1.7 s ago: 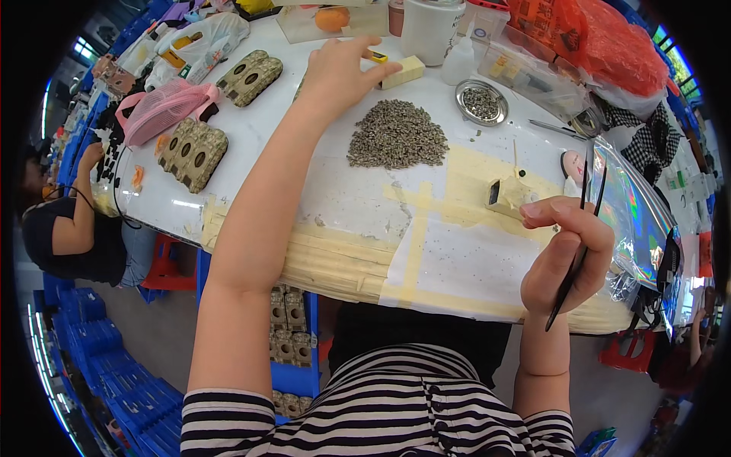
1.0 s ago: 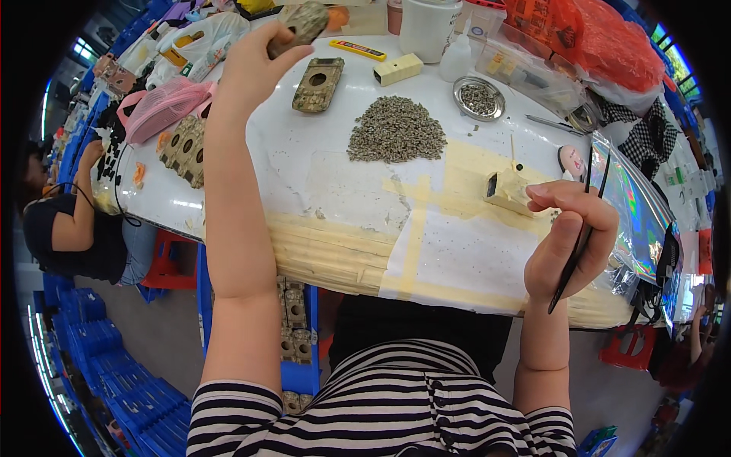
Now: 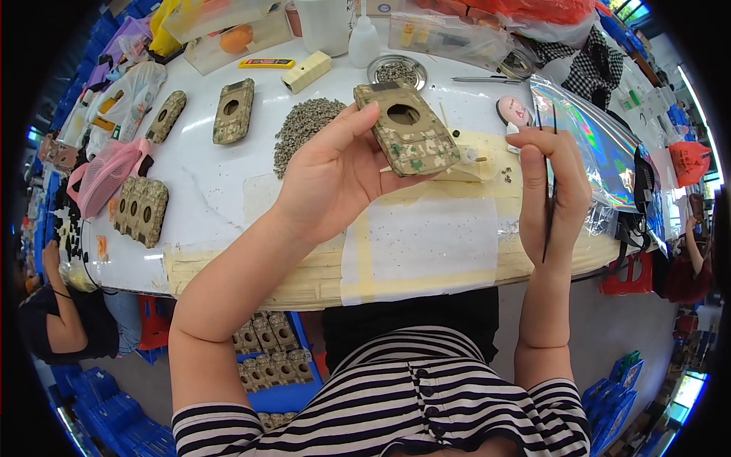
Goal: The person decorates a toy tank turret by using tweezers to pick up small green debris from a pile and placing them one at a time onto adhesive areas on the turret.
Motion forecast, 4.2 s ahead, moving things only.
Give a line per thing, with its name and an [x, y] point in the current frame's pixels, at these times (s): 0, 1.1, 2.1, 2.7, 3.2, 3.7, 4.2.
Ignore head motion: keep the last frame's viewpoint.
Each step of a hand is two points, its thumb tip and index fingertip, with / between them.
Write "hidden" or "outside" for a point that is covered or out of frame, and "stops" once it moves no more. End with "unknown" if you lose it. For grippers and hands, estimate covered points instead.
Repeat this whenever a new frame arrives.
camouflage toy tank hull: [407, 128] [415, 140] [416, 141] [397, 124] [387, 116] [385, 112] [394, 117]
black tweezers: [549, 189] [528, 193] [527, 193] [514, 194] [508, 248] [473, 237] [462, 272]
small needle-tipped glue applicator: [512, 147] [477, 158] stops
left hand: [365, 99]/[414, 101] [379, 112]/[421, 116] [379, 111]/[422, 113] [360, 100]/[403, 105] [352, 91]/[397, 96] stops
right hand: [521, 147]/[522, 144] [470, 158]/[483, 146] [477, 158]/[488, 148] [490, 151]/[501, 151] [509, 277]/[509, 182] [428, 249]/[432, 229] [421, 275]/[431, 262]

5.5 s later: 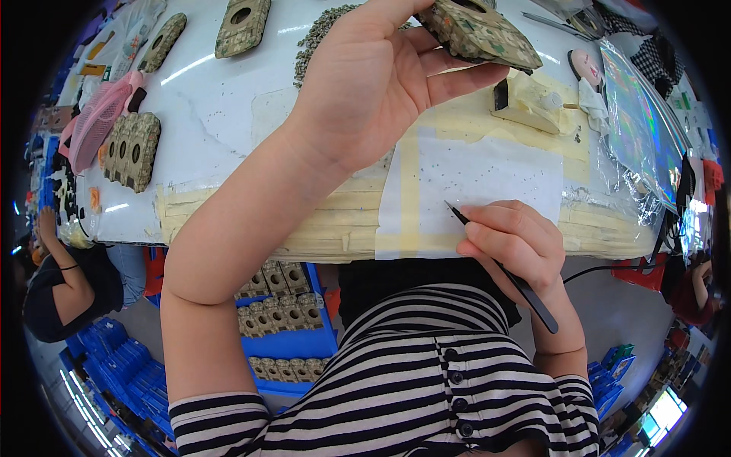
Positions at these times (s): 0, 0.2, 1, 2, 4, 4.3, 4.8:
camouflage toy tank hull: [477, 31] [477, 31] [475, 29] [482, 47] [482, 51] [483, 50] [483, 45]
black tweezers: [509, 263] [506, 267] [549, 235] [620, 67] hidden [609, 73] [647, 86]
left hand: outside/[474, 2] outside/[475, 1] outside/[476, 5] [436, 1]/[489, 27] [437, 4]/[486, 28] [438, 2]/[486, 28] outside/[481, 25]

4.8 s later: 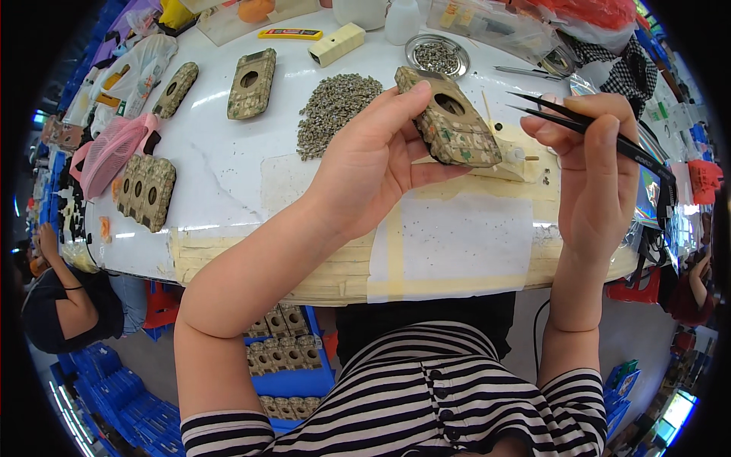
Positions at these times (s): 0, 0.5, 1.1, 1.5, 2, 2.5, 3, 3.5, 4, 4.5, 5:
camouflage toy tank hull: [450, 118] [446, 119] [458, 131] [460, 133] [459, 132] [454, 126] [436, 112] [428, 111] stops
black tweezers: [592, 130] [563, 195] [587, 179] [572, 172] [570, 170] [609, 188] [566, 196] [567, 235] [568, 227] [562, 245] [559, 247]
small needle-tipped glue applicator: [531, 159] [530, 157] [544, 140] [523, 134] [518, 132] [577, 143] [527, 158] stops
left hand: [420, 82]/[450, 97] [412, 85]/[452, 99] [419, 91]/[463, 105] [422, 94]/[465, 110] [421, 93]/[464, 109] [416, 89]/[461, 101] [397, 79]/[444, 92] [391, 80]/[435, 92] stops
right hand: [593, 120]/[563, 112] [537, 164]/[546, 154] [545, 143]/[545, 128] [531, 131]/[526, 124] [526, 129]/[523, 126] [583, 139]/[576, 133] [546, 163]/[554, 146] [545, 236]/[539, 216] [542, 223]/[533, 221] [530, 243]/[529, 233] [525, 244]/[530, 236]

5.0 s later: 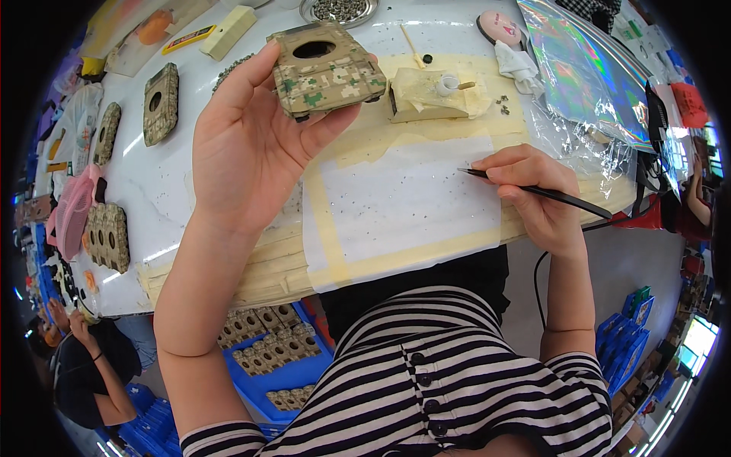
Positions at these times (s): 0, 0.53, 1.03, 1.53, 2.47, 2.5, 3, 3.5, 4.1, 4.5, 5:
camouflage toy tank hull: [326, 69] [328, 69] [331, 70] [340, 67] [352, 80] stops
black tweezers: [537, 190] [538, 188] [558, 144] outside outside outside outside outside [467, 1] stops
left hand: [261, 52]/[334, 46] [268, 47]/[332, 43] [266, 53]/[335, 46] [277, 42]/[351, 41] [290, 38]/[361, 58] [290, 37]/[361, 58] [291, 44]/[367, 53] [291, 38]/[364, 56] stops
right hand: [491, 193]/[497, 181] [493, 188]/[498, 178] [544, 133]/[521, 141] outside/[440, 3] outside/[399, 19] outside/[400, 20] outside/[402, 23] outside/[399, 22] outside/[401, 26] stops

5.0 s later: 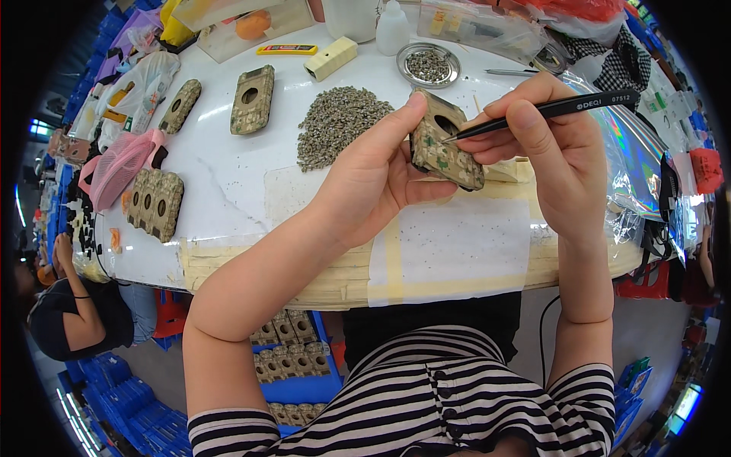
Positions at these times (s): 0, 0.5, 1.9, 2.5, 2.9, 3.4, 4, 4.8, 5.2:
black tweezers: [543, 112] [545, 115] [548, 120] [549, 121] [549, 121] [551, 128] stops
right hand: [524, 98]/[495, 114] [529, 103]/[499, 113] [526, 111]/[497, 117] [525, 113]/[501, 119] [529, 114]/[501, 118] [525, 121]/[499, 120] stops

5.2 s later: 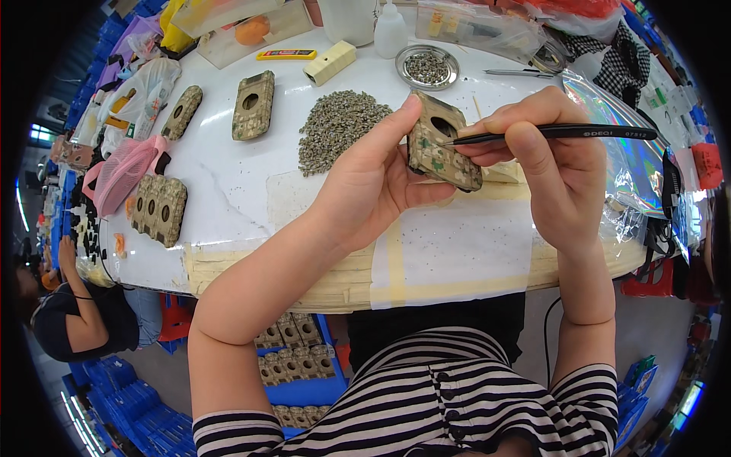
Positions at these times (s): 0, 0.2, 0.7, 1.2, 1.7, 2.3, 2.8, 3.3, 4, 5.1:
black tweezers: [551, 131] [551, 132] [551, 134] [552, 137] [553, 137] [553, 136] [553, 135] [595, 190] [577, 189] [545, 158]
small needle-tipped glue applicator: hidden hidden hidden hidden hidden hidden hidden [522, 161] [534, 151] [491, 128]
left hand: [403, 98]/[456, 121] [403, 97]/[457, 120] [402, 99]/[456, 121] [404, 98]/[455, 121] [402, 99]/[456, 120] [404, 99]/[455, 120] [404, 95]/[456, 120] [399, 98]/[448, 113] [395, 99]/[445, 111] [398, 100]/[455, 117]

